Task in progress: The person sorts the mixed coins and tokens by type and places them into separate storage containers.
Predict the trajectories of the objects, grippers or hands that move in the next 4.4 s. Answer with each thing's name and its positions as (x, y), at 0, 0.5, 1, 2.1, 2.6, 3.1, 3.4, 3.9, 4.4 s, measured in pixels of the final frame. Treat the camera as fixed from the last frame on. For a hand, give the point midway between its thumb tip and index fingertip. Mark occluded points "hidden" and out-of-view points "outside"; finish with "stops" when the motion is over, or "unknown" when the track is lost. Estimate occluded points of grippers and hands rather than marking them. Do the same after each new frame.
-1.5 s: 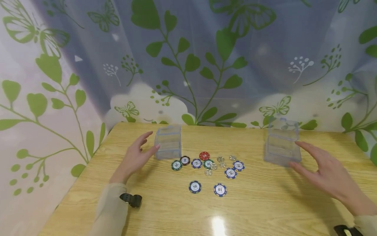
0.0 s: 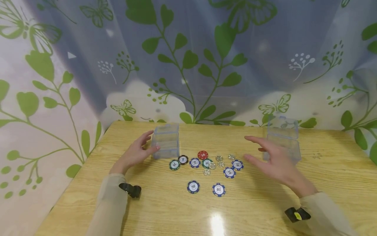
right hand: (242, 144) (227, 156) (217, 160) (211, 164) (210, 164) (210, 163) (210, 164) (210, 163) (212, 166)

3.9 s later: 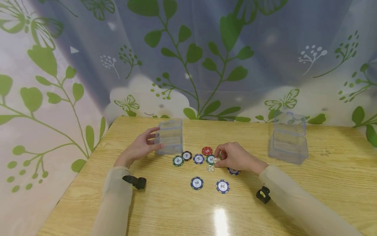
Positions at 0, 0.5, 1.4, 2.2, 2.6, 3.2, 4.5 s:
small silver coin: (217, 160) (217, 161) (212, 150) (204, 145) (194, 142) (180, 136) (172, 140)
right hand: (214, 160) (215, 163) (212, 148) (205, 143) (194, 140) (182, 134) (175, 138)

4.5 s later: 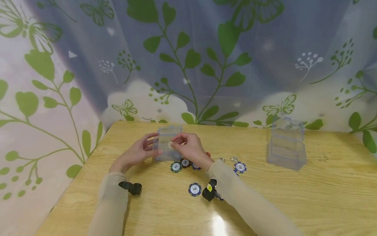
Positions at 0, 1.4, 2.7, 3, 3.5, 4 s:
small silver coin: (170, 144) (171, 154) stops
right hand: (172, 142) (177, 147) (210, 148) (215, 150) (220, 157) (219, 159)

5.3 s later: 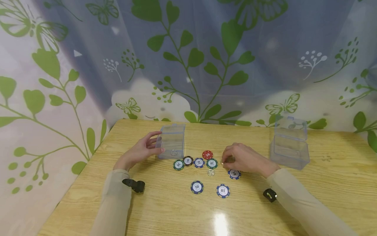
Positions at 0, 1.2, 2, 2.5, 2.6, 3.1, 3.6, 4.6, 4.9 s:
small silver coin: (224, 164) (223, 162) (223, 156) (221, 154) (221, 154) (218, 153) (214, 153) (202, 147) (197, 146)
right hand: (222, 164) (222, 162) (221, 153) (220, 152) (219, 152) (217, 152) (214, 152) (202, 147) (197, 146)

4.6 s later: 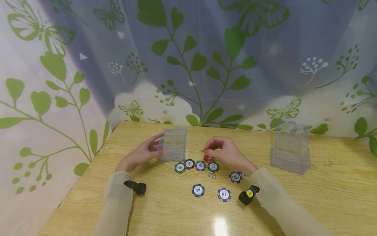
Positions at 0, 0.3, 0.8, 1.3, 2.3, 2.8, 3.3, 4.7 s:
small silver coin: (203, 150) (198, 149) (187, 148) (181, 147) (177, 149) (177, 150) (179, 155) (179, 155)
right hand: (203, 149) (199, 149) (189, 148) (183, 147) (179, 148) (179, 148) (179, 148) (198, 146)

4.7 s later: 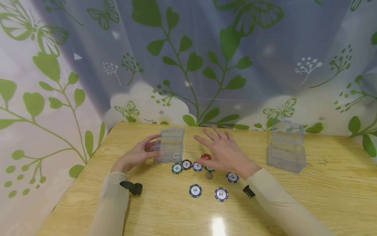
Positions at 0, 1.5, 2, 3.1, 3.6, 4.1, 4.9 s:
right hand: (195, 146) (219, 145) (222, 152) (224, 158) (225, 159) (225, 160) (223, 157)

